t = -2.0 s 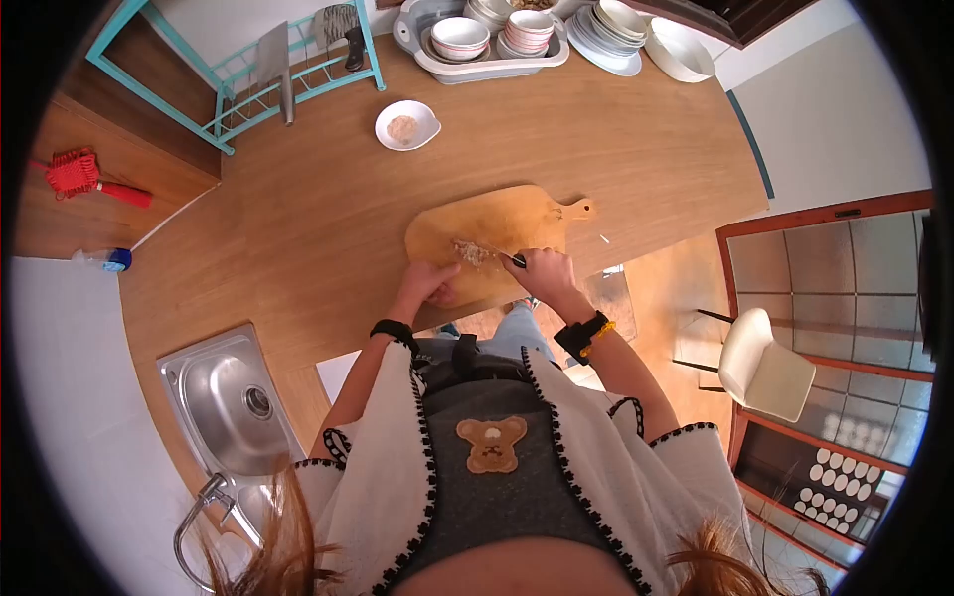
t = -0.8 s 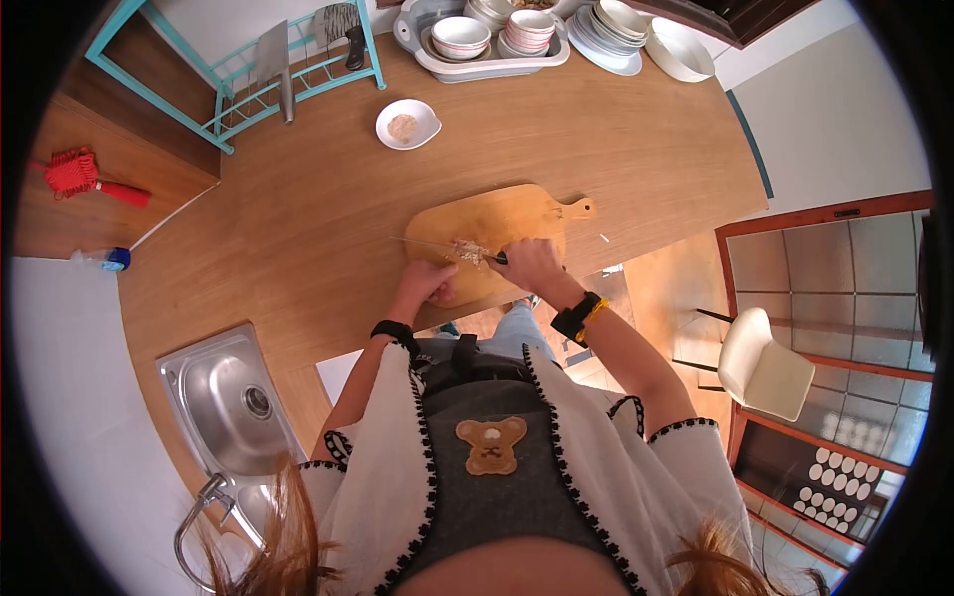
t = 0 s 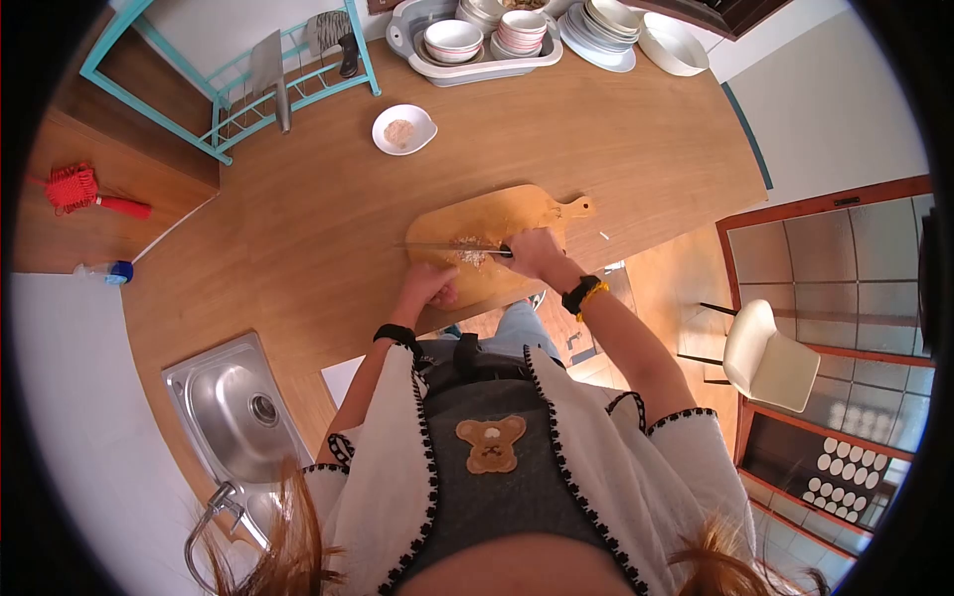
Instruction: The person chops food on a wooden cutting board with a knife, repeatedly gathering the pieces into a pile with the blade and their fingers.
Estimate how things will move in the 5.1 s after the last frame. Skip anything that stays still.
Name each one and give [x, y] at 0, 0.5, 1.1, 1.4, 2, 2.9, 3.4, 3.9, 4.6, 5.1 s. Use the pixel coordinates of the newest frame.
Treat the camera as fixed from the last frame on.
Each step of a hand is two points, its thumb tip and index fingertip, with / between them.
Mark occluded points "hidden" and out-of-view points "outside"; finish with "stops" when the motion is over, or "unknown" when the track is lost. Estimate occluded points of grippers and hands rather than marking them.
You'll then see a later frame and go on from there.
cleaver with black handle: [456, 249] [537, 221] [490, 228] [569, 219] [490, 236] [482, 248] stops
left hand: [457, 267]/[452, 289] [458, 268]/[452, 289] [452, 268]/[450, 289] [451, 278]/[456, 298] [454, 297]/[460, 312] [456, 236]/[444, 218] [537, 270]/[533, 277] [543, 293]/[529, 272] [539, 296]/[527, 281] [540, 296]/[531, 283]
right hand: [492, 256]/[515, 252] [539, 260]/[540, 288] [505, 272]/[515, 290] [578, 256]/[580, 282] [522, 272]/[528, 290] [511, 267]/[528, 267] [517, 269]/[532, 274] unknown

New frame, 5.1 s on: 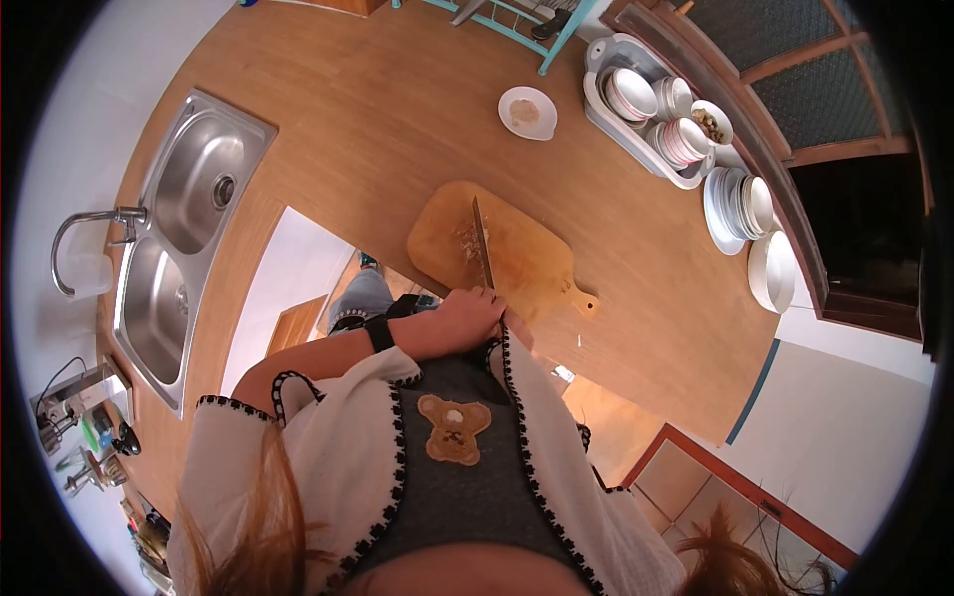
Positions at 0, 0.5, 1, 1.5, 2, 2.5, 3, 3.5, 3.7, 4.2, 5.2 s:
cleaver with black handle: [483, 249] [498, 249] [492, 248] [490, 250] [483, 252] [474, 248] [483, 245] [485, 242] [480, 242] [483, 228] [479, 224]
left hand: [490, 325]/[493, 308] [496, 325]/[502, 308] [494, 324]/[499, 308] [493, 322]/[502, 303] [492, 325]/[502, 300] [482, 331]/[492, 307] [483, 325]/[496, 297] [462, 293]/[488, 255] [461, 298]/[489, 254] [465, 295]/[491, 241] [463, 288]/[489, 234]

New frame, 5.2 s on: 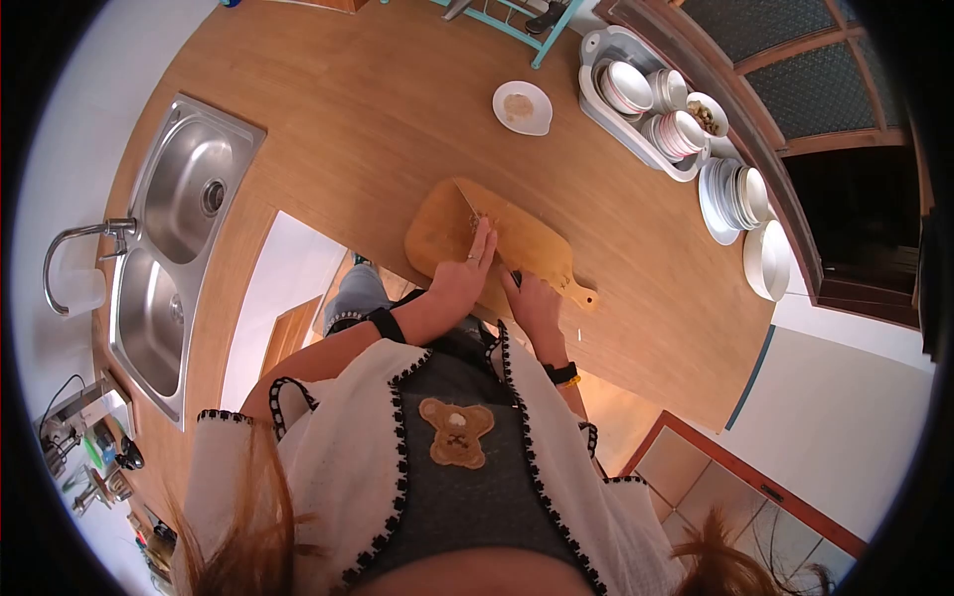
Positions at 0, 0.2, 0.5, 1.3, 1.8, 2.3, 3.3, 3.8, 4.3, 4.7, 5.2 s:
cleaver with black handle: [477, 223] [501, 224] [525, 230] [490, 241] [482, 237] [482, 231] [478, 219] [488, 213] [478, 235] [475, 234] [475, 228]
left hand: [463, 288]/[488, 233] [473, 300]/[507, 248] [477, 316]/[518, 274] [467, 307]/[500, 260] [467, 304]/[497, 255] [466, 310]/[493, 250] [460, 302]/[490, 236] [473, 284]/[504, 237] [468, 295]/[493, 258] [458, 306]/[485, 254] [453, 301]/[484, 245]
right hand: [504, 272]/[519, 289] [519, 273]/[528, 291] [535, 273]/[540, 291] [513, 293]/[524, 308] [504, 287]/[515, 302] [504, 279]/[520, 293] [503, 262]/[521, 274] [512, 264]/[525, 279] [503, 289]/[516, 300] [492, 283]/[506, 295] [498, 272]/[513, 285]

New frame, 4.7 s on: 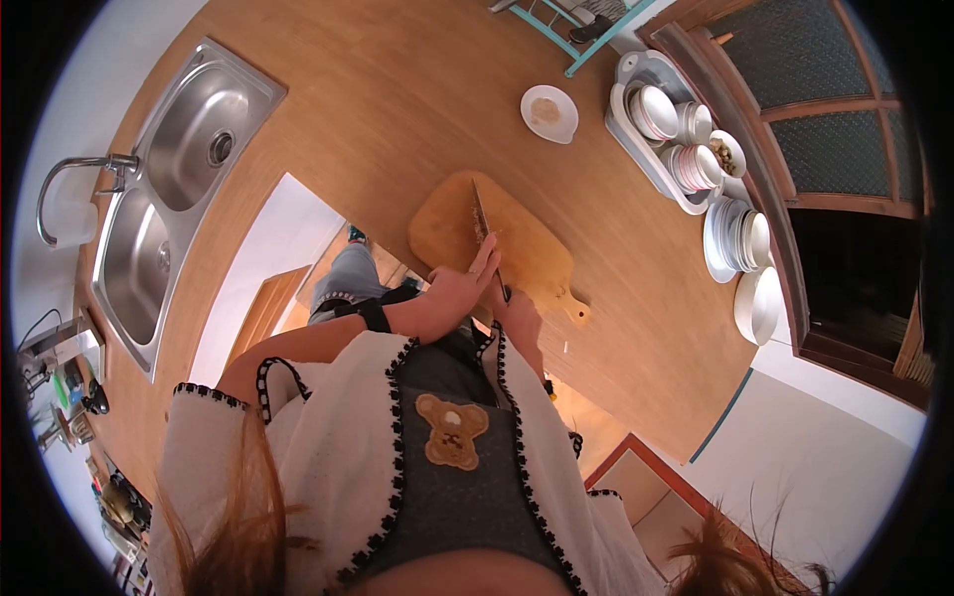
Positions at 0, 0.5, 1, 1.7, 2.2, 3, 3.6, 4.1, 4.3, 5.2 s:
cleaver with black handle: [483, 229] [484, 224] [484, 222] [492, 217] [495, 213] [489, 232] [489, 246] [446, 218] [445, 216] [477, 242]
pile of minced pale food: [480, 232] [480, 232] [480, 232] [480, 232] [480, 232] [480, 232] [488, 257] [488, 242] stops
left hand: [454, 299]/[490, 252] [449, 294]/[490, 243] [449, 301]/[493, 241] [461, 296]/[502, 237] [470, 336]/[471, 326] [460, 326]/[456, 320] [454, 324]/[450, 319] [455, 331]/[450, 325] [454, 333]/[446, 326] [457, 299]/[489, 265]
right hand: [492, 282]/[503, 296] [499, 272]/[511, 287] [502, 270]/[514, 283] [513, 261]/[524, 274] [512, 254]/[524, 275] [505, 278]/[516, 295] [527, 279]/[547, 283] [461, 267]/[465, 292] [455, 263]/[457, 293] [496, 291]/[511, 302]

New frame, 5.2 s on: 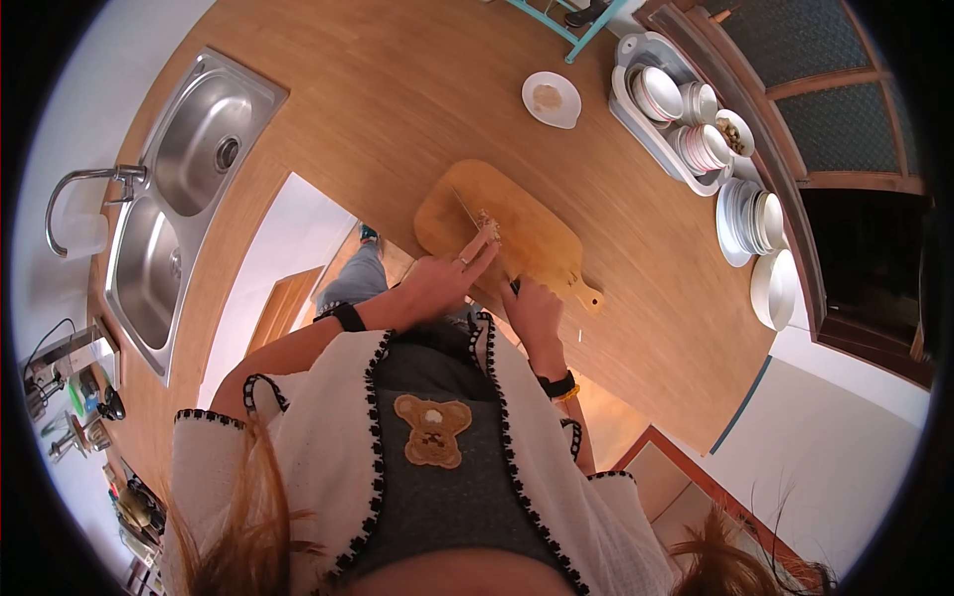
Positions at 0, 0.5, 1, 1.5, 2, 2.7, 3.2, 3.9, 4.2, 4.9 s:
cleaver with black handle: [480, 231] [476, 217] [475, 211] [472, 205] [474, 205] [478, 205] [475, 224] [476, 223] stops
left hand: [461, 289]/[492, 252] [452, 287]/[490, 235] [455, 284]/[491, 229] [467, 318]/[465, 311] [469, 322]/[454, 310] [464, 322]/[449, 311] [451, 268]/[474, 223] [443, 273]/[467, 213] stops
right hand: [502, 280]/[519, 291] [505, 259]/[524, 272] [507, 251]/[527, 263] [506, 238]/[529, 250] [509, 233]/[531, 239] [515, 233]/[534, 236] [503, 256]/[533, 269] [507, 248]/[531, 259] stops

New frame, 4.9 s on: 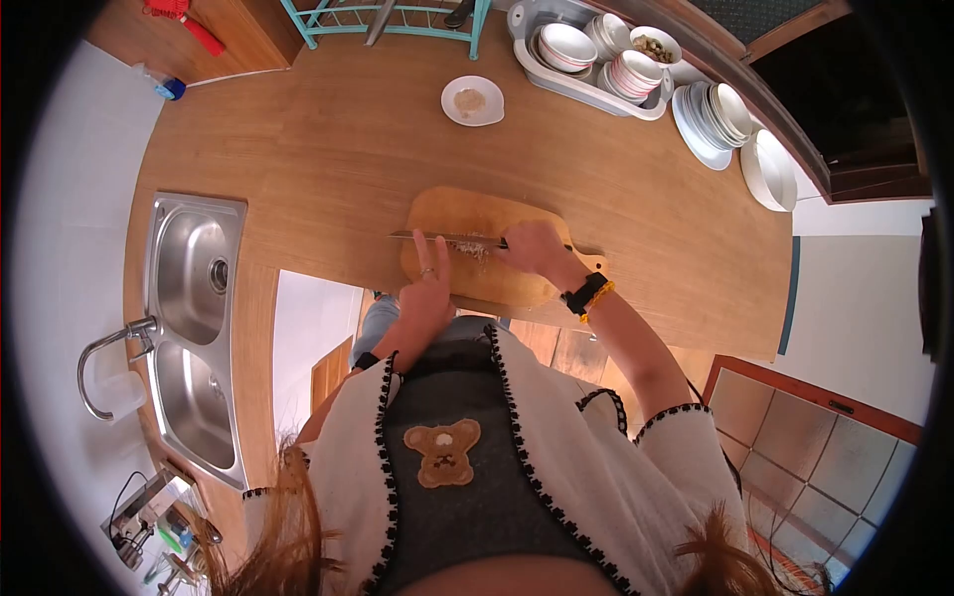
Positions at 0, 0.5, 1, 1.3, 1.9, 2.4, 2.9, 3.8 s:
right hand: [491, 252]/[515, 250] [490, 245]/[515, 244] [482, 283]/[506, 282] [486, 283]/[508, 286] [500, 264]/[519, 259] [499, 255]/[519, 251] [498, 249]/[518, 243] [498, 233]/[518, 228]

